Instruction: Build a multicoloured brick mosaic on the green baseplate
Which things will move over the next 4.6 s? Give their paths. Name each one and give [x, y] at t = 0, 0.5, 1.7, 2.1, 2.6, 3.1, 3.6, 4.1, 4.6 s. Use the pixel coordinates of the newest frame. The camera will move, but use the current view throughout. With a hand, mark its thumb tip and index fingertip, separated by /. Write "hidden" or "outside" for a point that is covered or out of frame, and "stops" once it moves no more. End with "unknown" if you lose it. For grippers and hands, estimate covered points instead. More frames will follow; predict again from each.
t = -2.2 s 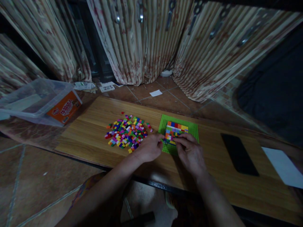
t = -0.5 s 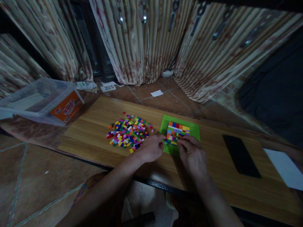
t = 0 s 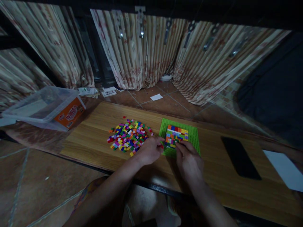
small pink brick: hidden hidden hidden hidden hidden hidden [154, 130] [172, 143] [174, 144]
left hand: [162, 149]/[166, 142] [165, 151]/[171, 142] [162, 146]/[167, 145] [161, 148]/[166, 149] [160, 150]/[167, 150] [147, 131]/[152, 126] [152, 132]/[154, 133] [170, 146]/[170, 147] [173, 147]/[174, 147]
right hand: [178, 148]/[174, 144] [167, 149]/[164, 146] [169, 143]/[166, 142] [169, 144]/[165, 143] [168, 145]/[165, 144] [172, 143]/[170, 140] [180, 141]/[177, 138] [171, 147]/[170, 144] [175, 147]/[173, 144]

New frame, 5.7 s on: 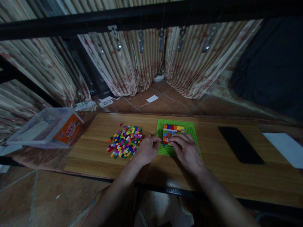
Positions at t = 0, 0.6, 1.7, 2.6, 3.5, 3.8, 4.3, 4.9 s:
small light pink brick: hidden hidden hidden hidden [165, 144] [167, 146] [177, 140] [169, 142]
left hand: [159, 144]/[164, 143] [160, 146]/[164, 144] [159, 146]/[163, 144] [161, 146]/[165, 146] [168, 150]/[167, 137] [170, 150]/[171, 139] [159, 143]/[163, 141] [157, 145]/[162, 142]
right hand: [172, 143]/[168, 142] [168, 144]/[166, 144] [170, 143]/[169, 144] [169, 145]/[166, 144] [168, 148]/[165, 145] [169, 147]/[167, 147] [179, 141]/[176, 138] [171, 143]/[170, 142]

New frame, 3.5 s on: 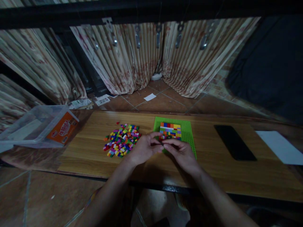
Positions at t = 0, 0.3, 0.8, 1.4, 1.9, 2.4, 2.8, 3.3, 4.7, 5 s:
small light pink brick: [162, 143] [164, 145] [173, 138] [166, 140] [165, 142] [165, 142] [166, 142] hidden hidden hidden
left hand: [165, 149]/[164, 135] [167, 149]/[167, 138] [156, 142]/[160, 140] [154, 143]/[159, 141] [156, 145]/[161, 141] [157, 146]/[162, 142] [156, 147]/[162, 143] [158, 145]/[162, 138] [154, 141]/[157, 136] [156, 142]/[159, 137]
right hand: [164, 146]/[161, 144] [166, 145]/[164, 146] [175, 139]/[173, 136] [168, 142]/[167, 140] [167, 141]/[166, 140] [168, 141]/[166, 141] [167, 141]/[166, 140] [163, 146]/[159, 142] [176, 143]/[174, 140] [172, 142]/[170, 141]

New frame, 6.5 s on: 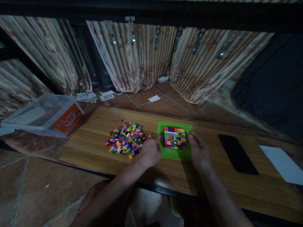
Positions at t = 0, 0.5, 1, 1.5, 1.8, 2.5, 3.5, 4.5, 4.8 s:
small blue brick: hidden hidden hidden hidden [162, 138] [178, 143] [175, 151] stops
left hand: [158, 146]/[163, 142] [159, 147]/[166, 143] [130, 128]/[137, 124] [132, 126]/[135, 124] [165, 142]/[164, 139] [180, 148]/[179, 149] [161, 137]/[161, 139] [162, 140]/[162, 142] [164, 141]/[164, 144]
right hand: [190, 135]/[189, 133] [182, 140]/[180, 138] [186, 139]/[183, 138] [190, 137]/[186, 136] [178, 141]/[175, 137] [180, 145]/[178, 146] [177, 151]/[175, 151] [175, 148]/[176, 147] [175, 147]/[176, 147]

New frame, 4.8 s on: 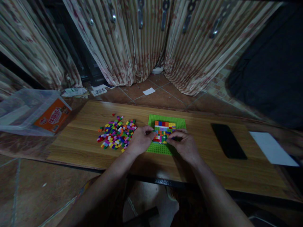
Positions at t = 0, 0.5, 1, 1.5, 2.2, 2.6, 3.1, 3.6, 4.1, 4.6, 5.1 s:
small yellow brick: hidden hidden [165, 136] [165, 137] [167, 140] [166, 142] [168, 143] [167, 142] [165, 142] hidden hidden
left hand: [156, 134]/[156, 136] [158, 135]/[159, 134] [167, 139]/[166, 136] [168, 138]/[166, 135] [157, 130]/[155, 128] [157, 130]/[155, 129] [155, 131]/[155, 130] [156, 132]/[156, 131] [156, 133]/[156, 132] [158, 134]/[158, 133] [167, 140]/[165, 137]
right hand: [167, 139]/[168, 138] [176, 132]/[176, 133] [166, 137]/[165, 138] [167, 137]/[165, 139] [169, 140]/[166, 140] [167, 143]/[166, 142] [170, 143]/[169, 143] [168, 142]/[167, 143] [167, 142]/[165, 144] [167, 142]/[164, 146] [167, 138]/[166, 136]

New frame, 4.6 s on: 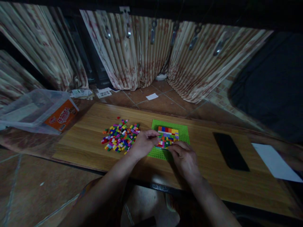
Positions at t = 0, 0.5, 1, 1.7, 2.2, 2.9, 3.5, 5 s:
small dark green brick: hidden [169, 142] [172, 143] [167, 148] [167, 148] [167, 148] hidden hidden
left hand: [162, 139]/[162, 138] [171, 146]/[170, 142] [171, 145]/[167, 142] [162, 139]/[160, 136] [162, 140]/[160, 137] [162, 139]/[162, 136] [173, 145]/[170, 144] [161, 142]/[159, 135]
right hand: [171, 148]/[167, 151] [172, 143]/[170, 142] [174, 144]/[172, 143] [169, 149]/[167, 148] [168, 147]/[166, 148] [170, 153]/[164, 149] [172, 145]/[171, 142] [178, 147]/[176, 147]

